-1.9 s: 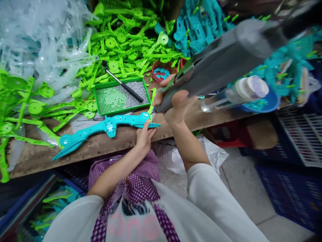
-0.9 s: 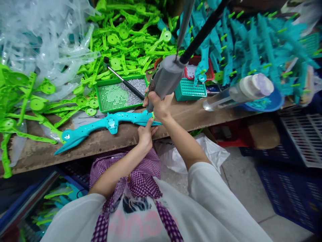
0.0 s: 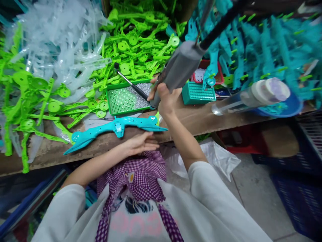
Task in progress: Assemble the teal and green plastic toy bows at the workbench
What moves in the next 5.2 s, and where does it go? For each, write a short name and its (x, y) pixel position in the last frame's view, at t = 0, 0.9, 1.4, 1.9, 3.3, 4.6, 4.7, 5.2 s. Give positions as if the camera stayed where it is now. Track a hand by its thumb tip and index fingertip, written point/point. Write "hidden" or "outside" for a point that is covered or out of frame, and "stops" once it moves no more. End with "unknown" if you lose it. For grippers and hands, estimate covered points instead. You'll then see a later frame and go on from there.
grey electric screwdriver: (176, 71) (133, 73) (165, 87) (153, 91) (141, 75) (199, 104) (194, 106) (183, 107)
left hand: (154, 131)/(156, 137) (110, 130)/(110, 122) (110, 131)/(111, 122) (110, 131)/(110, 122) (111, 131)/(110, 122) (169, 125)/(169, 129) stops
right hand: (160, 82)/(149, 85) (119, 79)/(120, 85) (149, 98)/(141, 96) (137, 104)/(136, 106) (128, 82)/(126, 88) (178, 116)/(164, 112) (176, 116)/(165, 113) (162, 115)/(162, 116)

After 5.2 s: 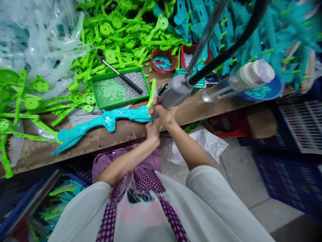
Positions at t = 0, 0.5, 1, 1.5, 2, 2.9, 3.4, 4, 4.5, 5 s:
grey electric screwdriver: (172, 94) (77, 77) outside outside outside outside outside outside stops
left hand: (161, 117)/(159, 121) (161, 119)/(161, 121) (76, 97)/(74, 87) (78, 112)/(71, 108) (75, 106)/(68, 105) (79, 105)/(70, 101) (89, 112)/(74, 99) (101, 125)/(98, 118) stops

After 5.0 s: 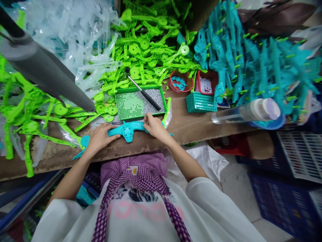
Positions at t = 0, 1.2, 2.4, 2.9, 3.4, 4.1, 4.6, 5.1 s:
teal and green toy bow: (128, 130) (127, 131) (134, 136) (131, 135) (131, 135) (135, 137) stops
small black-handled hammer: (142, 91) (142, 91) (142, 91) (142, 91) (142, 91) (181, 116) (168, 140) (164, 135)
left hand: (119, 135)/(116, 127) (119, 135)/(116, 127) (121, 140)/(118, 136) (117, 139)/(120, 133) (124, 144)/(124, 133) (134, 146)/(136, 129) (134, 147)/(136, 129) (134, 147)/(138, 134)
right hand: (145, 125)/(143, 122) (146, 125)/(147, 128) unknown

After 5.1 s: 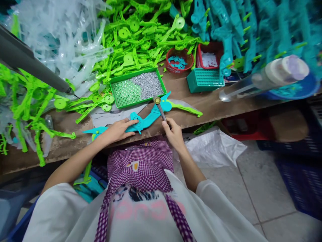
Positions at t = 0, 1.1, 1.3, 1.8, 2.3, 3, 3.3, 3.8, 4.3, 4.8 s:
small black-handled hammer: (164, 118) (155, 91) stops
left hand: (134, 133)/(137, 121) (135, 131)/(133, 122) (126, 125)/(125, 118) (102, 115)/(102, 112) (95, 112)/(94, 106) (82, 110)/(85, 108) (85, 116)/(82, 108) (99, 138)/(97, 128) stops
right hand: (163, 122)/(160, 121) (150, 91)/(153, 91) (148, 92)/(151, 89) (147, 106)/(145, 105) (148, 107)/(147, 106) (135, 117)/(134, 116) (110, 116)/(110, 116) (113, 112)/(116, 114) (114, 110)/(111, 109) (146, 118)/(148, 121)

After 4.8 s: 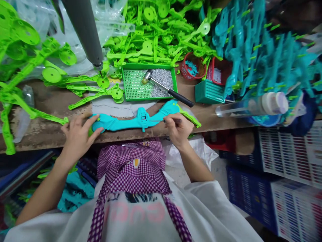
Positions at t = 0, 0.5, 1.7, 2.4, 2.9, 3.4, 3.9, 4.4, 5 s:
small black-handled hammer: (169, 91) (169, 91) (169, 91) (171, 88) (207, 99) (184, 134) (196, 132) (202, 116) (202, 116)
left hand: (101, 128)/(100, 115) (101, 128)/(100, 116) (101, 127)/(100, 116) (137, 137)/(137, 123) (160, 123)/(166, 111) (160, 127)/(168, 115) (159, 126)/(167, 115) (174, 116)/(172, 103) (181, 107)/(174, 108)
right hand: (166, 118)/(164, 121) (153, 120)/(153, 120) (159, 118)/(156, 122) (169, 91)/(166, 88) (204, 106)/(197, 101) (187, 138)/(186, 127) (197, 133)/(199, 122) (192, 113)/(192, 105) (187, 123)/(184, 113)

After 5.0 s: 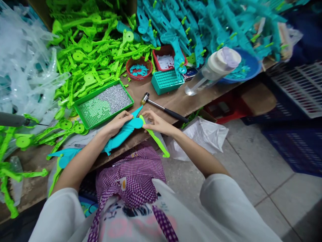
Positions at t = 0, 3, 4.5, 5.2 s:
teal and green toy bow: (107, 145) (83, 155) (92, 150) (88, 148)
left hand: (134, 115)/(131, 118) (115, 143)/(117, 131) (119, 139)/(120, 127) (114, 138)/(118, 126)
right hand: (143, 127)/(142, 118) (136, 132)/(136, 130) (140, 128)/(135, 128) (141, 136)/(136, 131)

